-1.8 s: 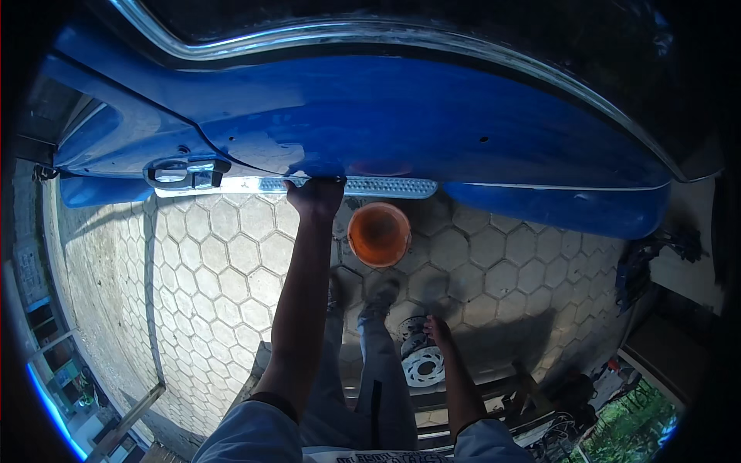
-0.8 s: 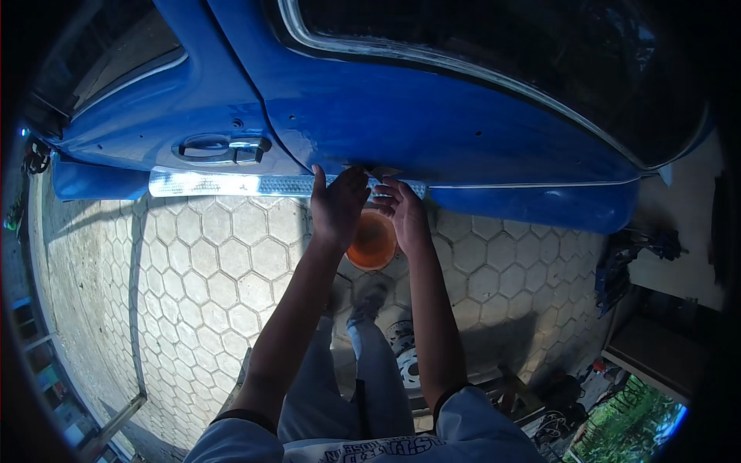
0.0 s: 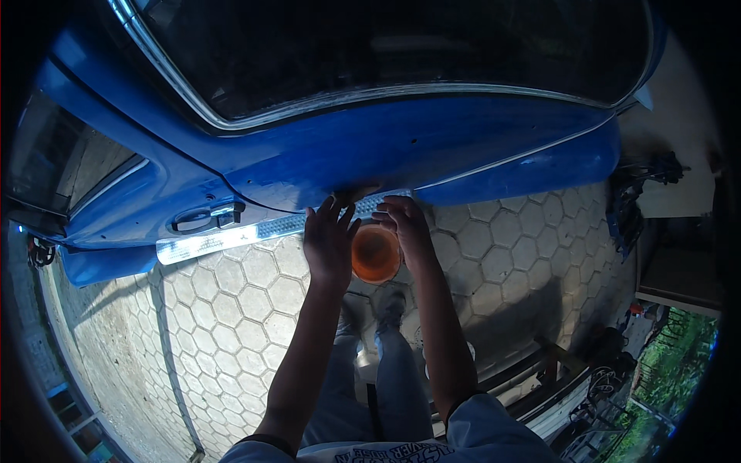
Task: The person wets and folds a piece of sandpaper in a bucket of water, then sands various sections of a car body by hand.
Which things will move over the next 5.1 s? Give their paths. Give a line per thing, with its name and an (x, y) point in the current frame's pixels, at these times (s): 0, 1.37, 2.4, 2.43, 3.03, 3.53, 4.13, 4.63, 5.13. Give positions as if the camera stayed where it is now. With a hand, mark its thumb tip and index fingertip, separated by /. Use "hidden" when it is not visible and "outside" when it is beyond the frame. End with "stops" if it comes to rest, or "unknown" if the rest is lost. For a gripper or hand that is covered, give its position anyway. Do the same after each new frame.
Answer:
grey sandpaper piece: (353, 192) (379, 187) (394, 169) (394, 169) hidden hidden (519, 149) (484, 136) (429, 119)
left hand: (305, 207)/(338, 191) (355, 187)/(364, 187) (252, 219)/(270, 195) (255, 219)/(273, 195) (267, 219)/(283, 192) (267, 217)/(282, 188) (275, 220)/(290, 192) stops
right hand: (386, 203)/(379, 197) (417, 186)/(405, 191) (400, 189)/(436, 162) (400, 194)/(444, 163) (507, 131)/(522, 142) (521, 113)/(548, 112) (534, 135)/(548, 136) (483, 144)/(519, 135) (388, 152)/(404, 110)

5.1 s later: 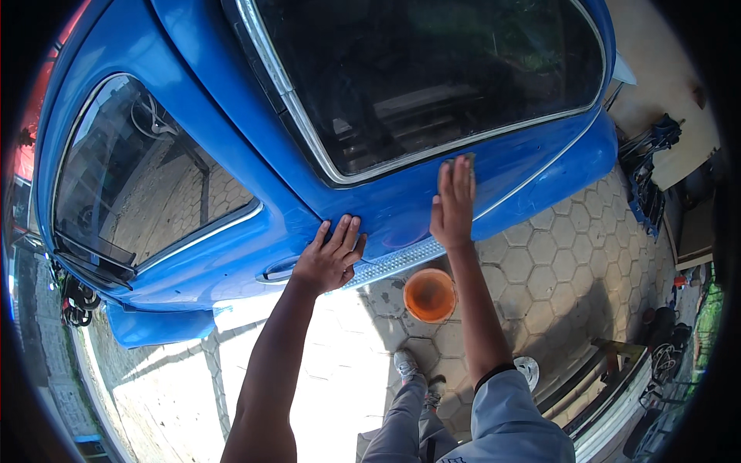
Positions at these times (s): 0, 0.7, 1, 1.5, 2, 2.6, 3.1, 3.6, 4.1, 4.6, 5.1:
grey sandpaper piece: (463, 163) (439, 174) (370, 190) (452, 170) (501, 147) (468, 160) (509, 148) hidden hidden hidden (553, 133)
left hand: (351, 264)/(363, 237) (350, 257)/(363, 234) (352, 259)/(363, 233) (345, 261)/(358, 237) (347, 264)/(359, 239) (340, 268)/(351, 243) (340, 262)/(348, 237) (463, 199)/(486, 169) (454, 202)/(473, 176) (447, 207)/(467, 180) (450, 209)/(468, 182)
right hand: (438, 194)/(445, 160) (419, 203)/(421, 169) (357, 235)/(356, 196) (436, 182)/(470, 158) (473, 144)/(509, 141) (434, 183)/(471, 157) (484, 149)/(512, 143) unknown

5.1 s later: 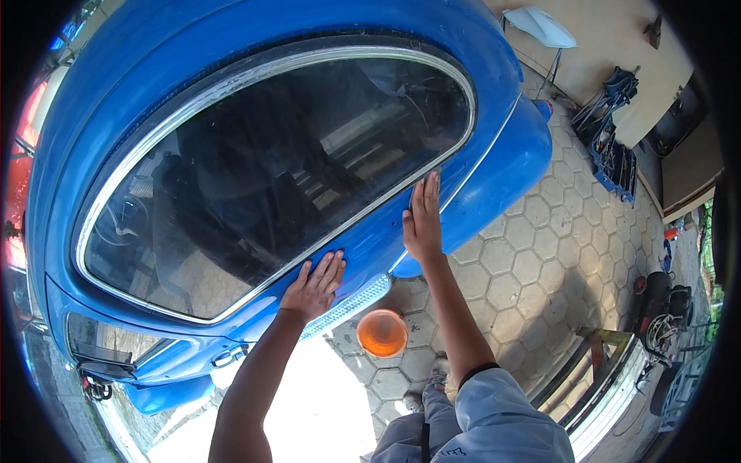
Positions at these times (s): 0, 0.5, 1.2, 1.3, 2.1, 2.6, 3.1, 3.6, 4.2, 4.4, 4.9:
grey sandpaper piece: (426, 183) (381, 215) (404, 215) (432, 199) (353, 245) (365, 229) (293, 312) (284, 318) (258, 327) (246, 328) (276, 323)
left hand: (332, 290)/(341, 263) (330, 288)/(339, 261) (336, 285)/(346, 258) (337, 287)/(345, 259) (260, 332)/(272, 314) (277, 332)/(280, 311) (267, 329)/(274, 311) (234, 358)/(221, 349) (237, 353)/(231, 350) stops
right hand: (404, 212)/(426, 179) (366, 244)/(381, 212) (401, 239)/(396, 210) (417, 212)/(431, 184) (318, 267)/(356, 236) (334, 237)/(376, 217) (293, 333)/(286, 314) (283, 327)/(283, 320) (258, 326)/(255, 326) (244, 324)/(243, 325) (277, 322)/(276, 321)

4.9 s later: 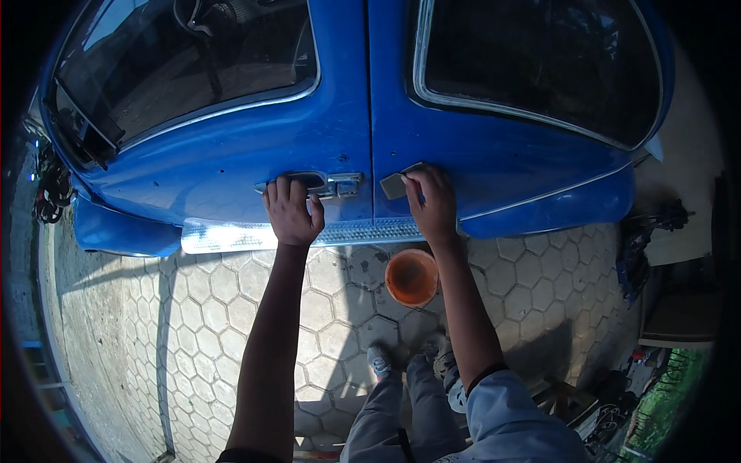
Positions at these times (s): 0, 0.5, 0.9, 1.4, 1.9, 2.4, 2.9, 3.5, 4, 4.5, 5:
grey sandpaper piece: (405, 179) (561, 163) (588, 175) (575, 171) (573, 168) (542, 232) (440, 333) (433, 333) (460, 326) (496, 313) (536, 240)
left hand: (315, 194)/(302, 189) (393, 219)/(382, 190) (539, 162)/(561, 145) (522, 164)/(545, 145) (528, 167)/(552, 147) (531, 241)/(537, 219) (437, 335)/(433, 322) (430, 331)/(432, 324) (453, 321)/(455, 317) (490, 307)/(491, 305) (531, 247)/(531, 228)
right hand: (407, 179)/(410, 177) (568, 165)/(568, 166) (589, 174)/(590, 180) (576, 164)/(577, 167) (563, 175)/(568, 179) (546, 245)/(553, 237) (447, 340)/(443, 326) (435, 334)/(436, 315) (464, 319)/(470, 314) (502, 304)/(507, 302) (552, 248)/(556, 247)

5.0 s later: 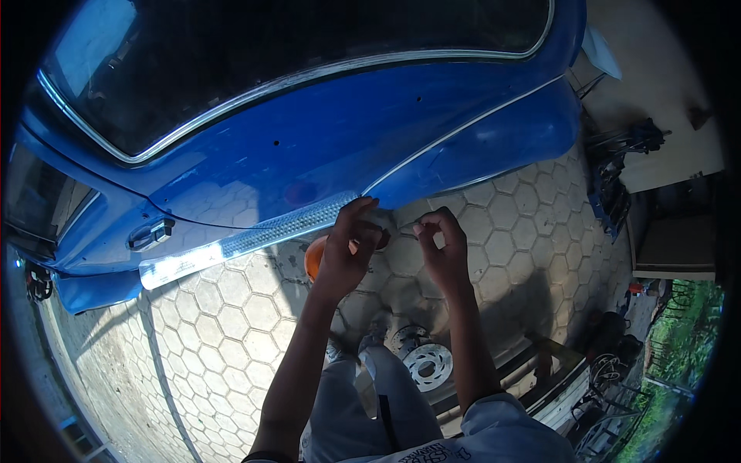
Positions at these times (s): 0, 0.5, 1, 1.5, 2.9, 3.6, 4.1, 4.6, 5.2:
grey sandpaper piece: (388, 222) (392, 193) (381, 143) (343, 160) (334, 177) (382, 151) (422, 146) (418, 154) (423, 119)
left hand: (378, 233)/(374, 210) (379, 208)/(378, 198) (352, 155)/(351, 157) (183, 233)/(184, 215) (183, 246)/(191, 225) (174, 238)/(184, 220) (301, 188)/(326, 164) (309, 178)/(334, 157) (317, 183)/(331, 156)
right hand: (419, 225)/(425, 223) (415, 189)/(420, 186) (366, 165)/(381, 150) (339, 165)/(351, 163) (326, 170)/(356, 165) (386, 143)/(397, 138) (424, 140)/(439, 138) (425, 143)/(417, 148) (417, 122)/(409, 128)

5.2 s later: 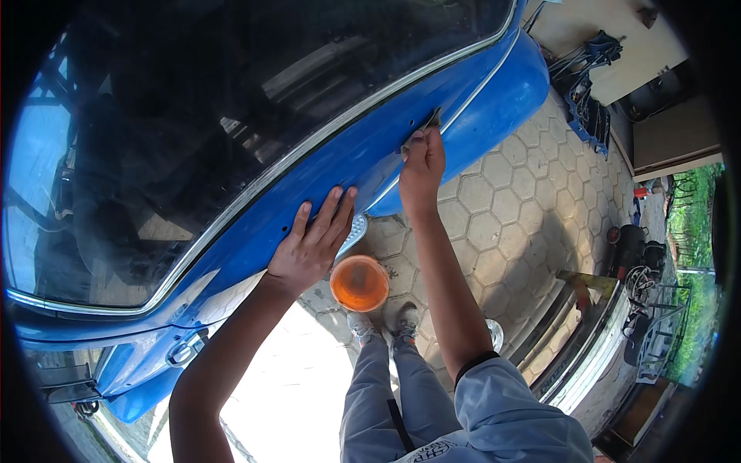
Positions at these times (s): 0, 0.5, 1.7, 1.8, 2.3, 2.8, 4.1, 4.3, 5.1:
grey sandpaper piece: (421, 132) (462, 97) (475, 115) (520, 66) (445, 147) (508, 86) (313, 177) (205, 278) (509, 152)
left hand: (341, 235)/(345, 204) (337, 234)/(350, 206) (365, 232)/(362, 192) (375, 230)/(372, 186) (407, 216)/(396, 174) (399, 157)/(405, 105) (252, 316)/(244, 281) (235, 333)/(219, 301) (496, 177)/(485, 153)
right hand: (417, 137)/(410, 145) (434, 99)/(434, 113) (459, 112)/(455, 117) (502, 59)/(493, 63) (439, 163)/(445, 164) (513, 95)/(518, 99) (304, 209)/(306, 217) (233, 294)/(233, 295) (492, 192)/(500, 163)

